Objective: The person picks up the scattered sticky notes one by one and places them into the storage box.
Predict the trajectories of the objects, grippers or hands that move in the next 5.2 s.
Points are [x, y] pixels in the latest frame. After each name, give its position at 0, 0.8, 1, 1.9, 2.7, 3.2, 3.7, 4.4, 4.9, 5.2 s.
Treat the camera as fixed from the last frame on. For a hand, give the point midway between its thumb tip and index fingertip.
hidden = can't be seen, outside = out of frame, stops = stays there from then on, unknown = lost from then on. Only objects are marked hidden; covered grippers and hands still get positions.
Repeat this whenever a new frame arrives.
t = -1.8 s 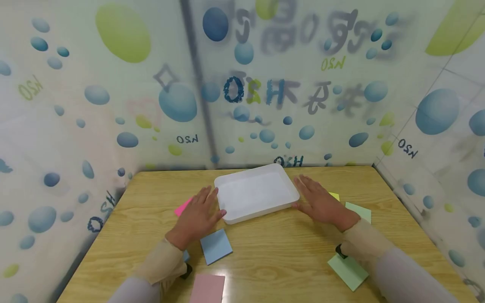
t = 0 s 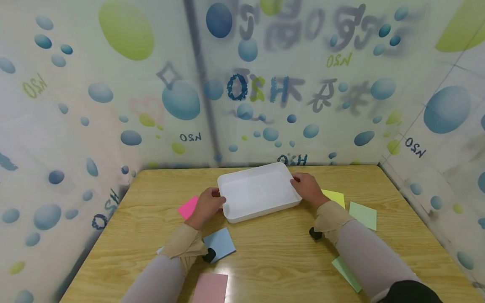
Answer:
white plastic tray: [259, 192] [267, 194] [270, 196] [274, 208] [276, 214] stops
left hand: [219, 194] [226, 195] [228, 196] [230, 205] [231, 210] stops
right hand: [287, 180] [295, 180] [298, 182] [307, 201] [310, 210] [312, 214] [314, 211] [345, 194] [353, 208] [353, 211]

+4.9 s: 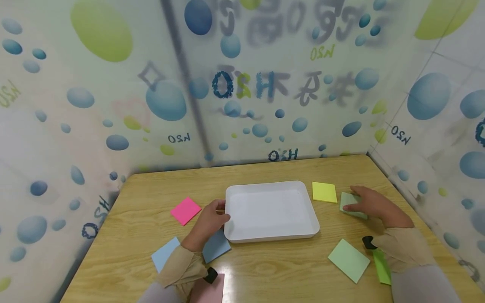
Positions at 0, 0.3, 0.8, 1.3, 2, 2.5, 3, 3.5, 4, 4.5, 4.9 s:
pale green sticky note pad: [352, 205] [352, 205] [351, 204] [351, 206] [353, 208] [354, 209] [349, 201] [330, 198] [306, 201] [276, 196] [258, 196]
right hand: [344, 199] [344, 202] [343, 203] [345, 203] [349, 199] [349, 197] [349, 190] [332, 188] [307, 191] [281, 187] [262, 188]

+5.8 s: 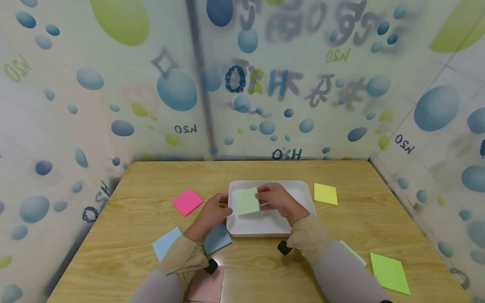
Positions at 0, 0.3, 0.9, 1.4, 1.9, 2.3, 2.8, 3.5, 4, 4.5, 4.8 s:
right hand: [251, 194] [248, 194] [246, 197] [248, 199] [248, 200] [248, 199] [262, 195] [311, 198] [332, 218] [338, 247] [339, 251]

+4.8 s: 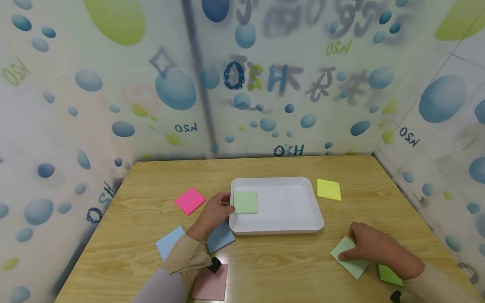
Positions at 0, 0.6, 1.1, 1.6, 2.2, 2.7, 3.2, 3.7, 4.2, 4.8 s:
pale green sticky note pad: [351, 258] [351, 257] [351, 256] [353, 256] [351, 251] [336, 240] [317, 223] [299, 211] [277, 203] [258, 197]
right hand: [343, 248] [342, 248] [343, 248] [344, 241] [342, 237] [330, 226] [314, 210] [296, 198] [278, 192] [262, 188]

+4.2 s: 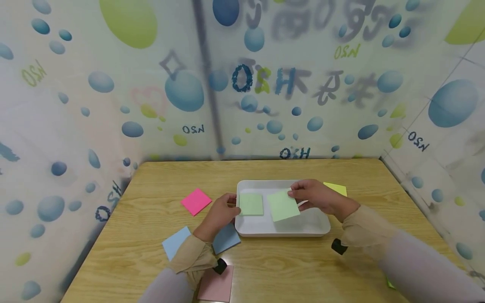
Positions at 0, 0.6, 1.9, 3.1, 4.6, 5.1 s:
pale green sticky note pad: [283, 205] [264, 199] [250, 203] stops
right hand: [284, 194] [268, 190] [256, 198] [260, 198] [344, 213] [367, 229]

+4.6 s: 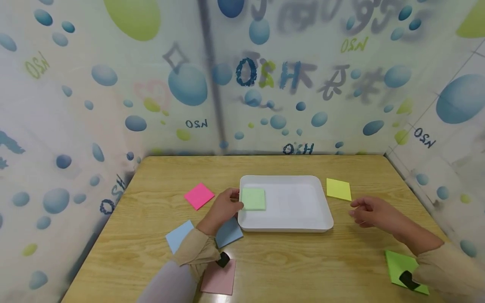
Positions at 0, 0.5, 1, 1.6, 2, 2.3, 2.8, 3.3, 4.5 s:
lime green sticky note pad: [405, 271] [405, 271] [405, 271] [405, 271] [406, 271] [406, 271] [407, 273] [406, 271] [368, 239]
right hand: [347, 209] [370, 226] [383, 248] [389, 259] [391, 265] [389, 266] [391, 264] [395, 259] [366, 227]

